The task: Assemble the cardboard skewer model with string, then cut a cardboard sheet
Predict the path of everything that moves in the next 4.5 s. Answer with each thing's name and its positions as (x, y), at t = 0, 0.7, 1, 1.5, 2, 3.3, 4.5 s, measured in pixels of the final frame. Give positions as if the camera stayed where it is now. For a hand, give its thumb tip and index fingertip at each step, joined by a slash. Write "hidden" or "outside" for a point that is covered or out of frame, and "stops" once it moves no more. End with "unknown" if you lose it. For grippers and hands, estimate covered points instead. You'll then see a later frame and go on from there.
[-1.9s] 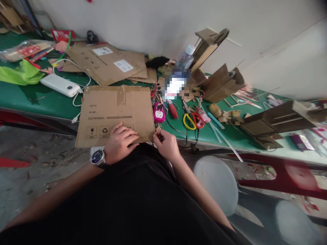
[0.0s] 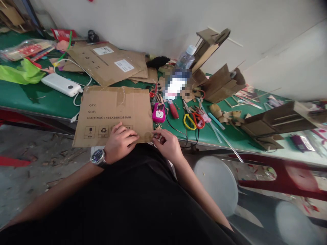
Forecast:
right hand: (155, 140)/(152, 133) (155, 138)/(149, 137) (154, 138)/(150, 138) (155, 137)/(152, 139) (153, 136)/(152, 140) (185, 149)/(184, 152) (161, 138)/(158, 134)

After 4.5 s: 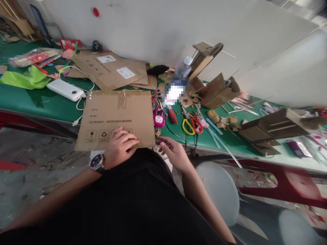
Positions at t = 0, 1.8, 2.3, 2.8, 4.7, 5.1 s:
printed brown cardboard sheet: (117, 119) (102, 99) (123, 104) (129, 112) (106, 108) (97, 106)
red-handled craft knife: (172, 115) (172, 115) (172, 115) (172, 115) (177, 114) (141, 137)
left hand: (135, 145)/(139, 142) (57, 37)/(50, 65) (41, 39)/(59, 58) (90, 100)/(90, 92) (120, 151)/(127, 157) (128, 156)/(133, 158)
right hand: (160, 143)/(158, 138) (156, 134)/(155, 131) (162, 136)/(162, 141) (155, 138)/(154, 135) (177, 117)/(178, 115) (143, 149)/(139, 127)

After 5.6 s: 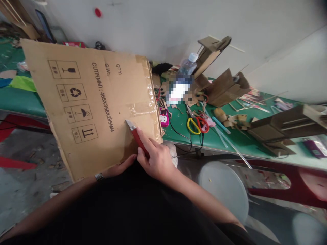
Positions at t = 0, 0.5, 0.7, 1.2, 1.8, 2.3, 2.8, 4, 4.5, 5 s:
printed brown cardboard sheet: (101, 108) (96, 106) (92, 106) (91, 103) (89, 100) (87, 98) (91, 96) (88, 96) (87, 95) (82, 94)
left hand: (132, 157)/(136, 145) (133, 158)/(135, 141) stops

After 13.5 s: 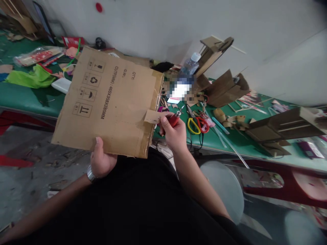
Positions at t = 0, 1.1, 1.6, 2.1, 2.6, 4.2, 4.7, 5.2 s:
printed brown cardboard sheet: (110, 103) (117, 114) (116, 110) (119, 111) (118, 111) hidden hidden (119, 112)
red-handled craft knife: (174, 120) (160, 137) (161, 141) (159, 138) (160, 137) (155, 153) stops
left hand: (97, 135)/(105, 128) (130, 138)/(135, 144) (139, 142)/(139, 147) (143, 144)/(142, 152) (139, 145)/(142, 149) unknown
right hand: (160, 116)/(161, 119) (145, 137)/(147, 133) (153, 141)/(152, 141) (145, 139)/(147, 141) (149, 138)/(149, 140) (148, 158)/(149, 148) (151, 156)/(149, 148) (153, 153)/(146, 149)

